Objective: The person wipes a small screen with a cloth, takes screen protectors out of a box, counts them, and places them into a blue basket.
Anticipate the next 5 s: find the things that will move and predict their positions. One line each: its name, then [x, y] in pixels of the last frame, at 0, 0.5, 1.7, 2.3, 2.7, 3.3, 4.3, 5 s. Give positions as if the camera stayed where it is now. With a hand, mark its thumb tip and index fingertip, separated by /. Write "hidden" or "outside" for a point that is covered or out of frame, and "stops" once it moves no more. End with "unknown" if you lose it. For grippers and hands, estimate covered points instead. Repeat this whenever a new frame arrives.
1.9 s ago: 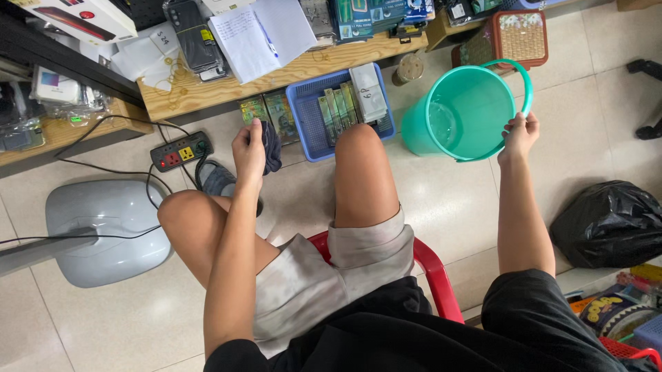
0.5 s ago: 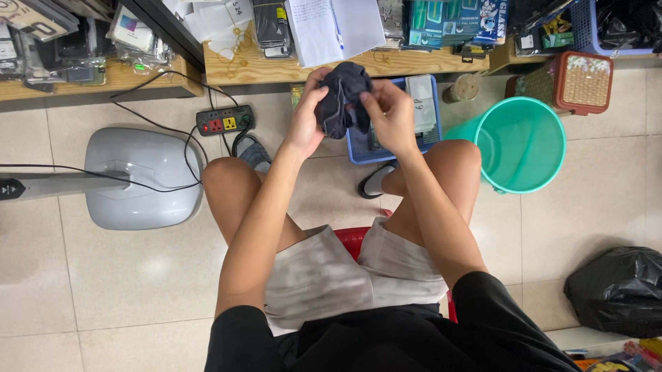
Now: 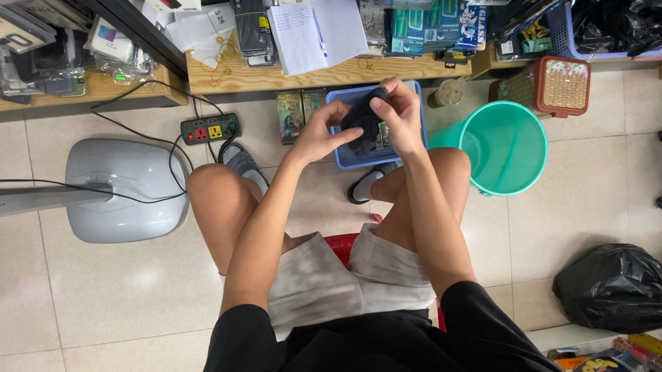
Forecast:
dark cleaning cloth: [364, 114] [336, 126] [320, 102] [319, 89] [321, 94] [317, 83] [328, 83] [340, 88]
left hand: [361, 134]/[350, 124] [342, 134]/[340, 140] [256, 79]/[239, 111] [253, 79]/[255, 71] [243, 78]/[246, 76] [230, 70]/[238, 67] [258, 84]/[262, 77] [237, 75]/[245, 79]
right hand: [373, 98]/[380, 102] [367, 100]/[378, 88] [414, 80]/[362, 66] [366, 87]/[373, 63] [395, 77]/[421, 64] [394, 68]/[395, 62] [404, 76]/[404, 68] [432, 73]/[434, 70]

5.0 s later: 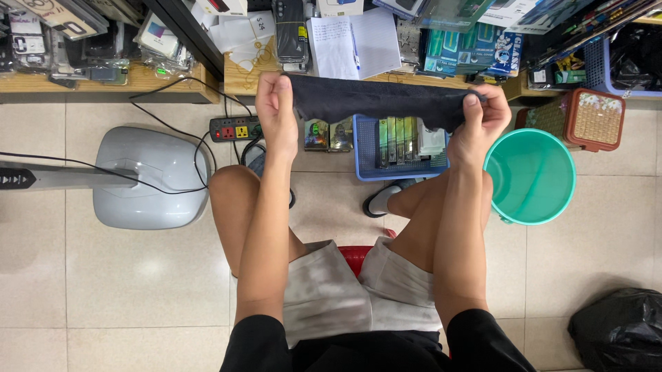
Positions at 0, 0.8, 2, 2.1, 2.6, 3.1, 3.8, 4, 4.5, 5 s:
dark cleaning cloth: [378, 101] [358, 102] [353, 119] [353, 120] [369, 110] [361, 114] [346, 112] [356, 109] [373, 117] [368, 101]
left hand: [280, 80]/[287, 85] [294, 80]/[288, 70] [311, 95]/[308, 87] [332, 104]/[330, 96] [357, 113]/[364, 105] [349, 105]/[350, 95] [325, 90]/[327, 81] [324, 89]/[329, 81] [354, 102]/[360, 97] [373, 101]/[377, 95]
right hand: [471, 95]/[473, 92] [429, 90]/[428, 85] [395, 104]/[398, 101] [372, 112]/[376, 108] [389, 108]/[379, 99] [382, 118]/[377, 114] [374, 123]/[379, 118] [389, 116]/[398, 111] [410, 92]/[419, 85] [387, 109]/[359, 91]

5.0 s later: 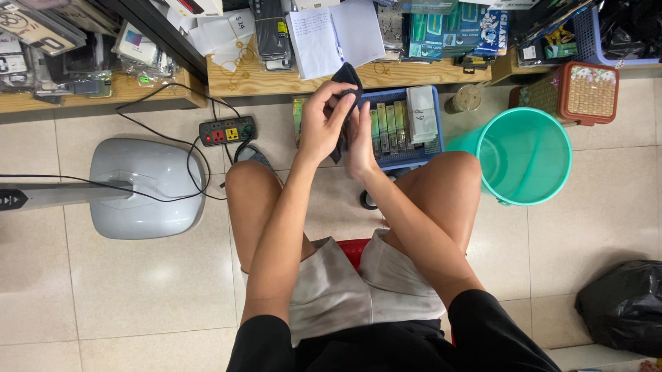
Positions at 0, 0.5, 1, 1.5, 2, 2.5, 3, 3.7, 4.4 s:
dark cleaning cloth: [346, 93] [339, 117] [351, 99] [379, 88] [364, 102] [358, 96] [373, 96] [350, 107] [398, 81]
left hand: [350, 93]/[355, 87] [335, 91]/[343, 87] [377, 123]/[384, 112] [383, 134]/[384, 119] [367, 123]/[365, 123] [374, 136]/[377, 117] [350, 104]/[334, 76] [319, 88]/[313, 65] [352, 112]/[354, 103]
right hand: [366, 99]/[339, 84] [352, 113]/[344, 121] [354, 104]/[343, 97] [390, 94]/[353, 91] [409, 95]/[365, 86] [391, 86]/[351, 91] [395, 84]/[370, 80] [394, 91]/[351, 88] [441, 88]/[411, 70]

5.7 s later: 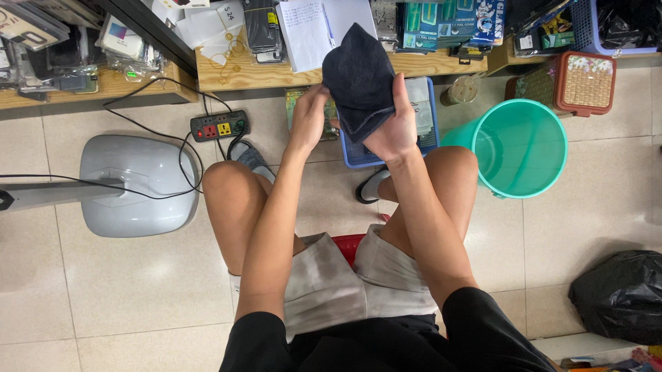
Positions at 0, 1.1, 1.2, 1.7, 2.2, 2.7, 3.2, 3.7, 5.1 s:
dark cleaning cloth: [359, 81] [372, 72] [371, 72] [359, 75] [358, 80] [376, 75] [519, 51] [490, 54] [364, 90]
gold and black screen protector box: hidden hidden hidden hidden hidden hidden [377, 121] [363, 120] [308, 62]
left hand: [325, 87]/[339, 87] [334, 94]/[347, 106] [312, 83]/[337, 93] [316, 84]/[321, 91] [314, 87]/[319, 96] [312, 92]/[324, 95] [369, 127]/[364, 127] [380, 131]/[361, 130] [310, 75]/[272, 44]
right hand: [402, 74]/[351, 74] [417, 76]/[374, 63] [414, 76]/[371, 64] [409, 75]/[371, 59] [406, 74]/[370, 59] [420, 74]/[385, 58] [559, 70]/[543, 31] [533, 72]/[507, 45] [390, 80]/[359, 72]

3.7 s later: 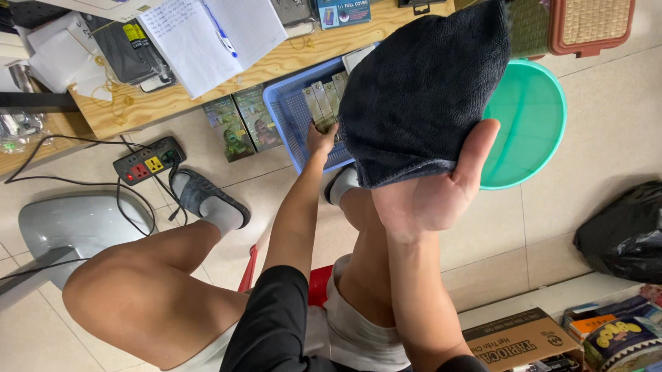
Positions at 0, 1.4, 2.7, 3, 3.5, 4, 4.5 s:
dark cleaning cloth: [422, 95] [245, 195] [277, 169] [243, 227] [220, 256] [235, 206] [243, 251]
gold and black screen protector box: [314, 112] [122, 220] [209, 251] [156, 209] [163, 241] [245, 262] [176, 215]
left hand: [337, 122]/[316, 121] [123, 256]/[59, 202] [121, 267]/[182, 187] [90, 227]/[116, 177] [120, 206]/[88, 191] [251, 236]/[232, 206] [81, 200]/[85, 174]
right hand: [490, 128]/[448, 74] [269, 190]/[232, 165] [321, 163]/[275, 126] [211, 246]/[221, 208] [202, 262]/[174, 232] [244, 221]/[234, 168] [207, 255]/[224, 204]

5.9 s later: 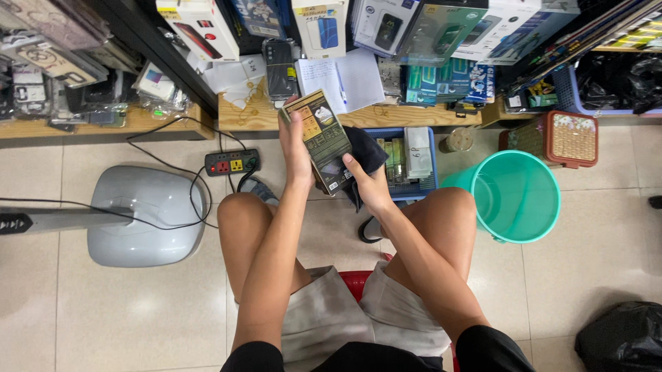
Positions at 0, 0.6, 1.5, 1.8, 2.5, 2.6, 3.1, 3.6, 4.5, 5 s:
dark cleaning cloth: [365, 155] [377, 132] [344, 173] [339, 191] [357, 172] [363, 176] [357, 177] [363, 146] [380, 135] [364, 144]
gold and black screen protector box: [322, 139] [349, 177] [312, 134] [298, 129] [325, 126] [325, 127] [304, 132] [346, 182] [356, 156] [333, 144]
left hand: [298, 109]/[295, 92] [358, 144]/[341, 126] [274, 107]/[280, 138] [258, 105]/[265, 132] [288, 116]/[261, 108] [276, 114]/[271, 92] [252, 105]/[277, 95] [353, 125]/[361, 120] [376, 172]/[366, 132] [323, 118]/[309, 98]
right hand: [342, 150]/[354, 133] [363, 120]/[371, 112] [328, 188]/[341, 149] [328, 196]/[327, 169] [371, 143]/[373, 146] [371, 144]/[365, 146] [356, 182]/[332, 156] [357, 161]/[361, 115] [389, 142]/[362, 121] [385, 141]/[376, 137]

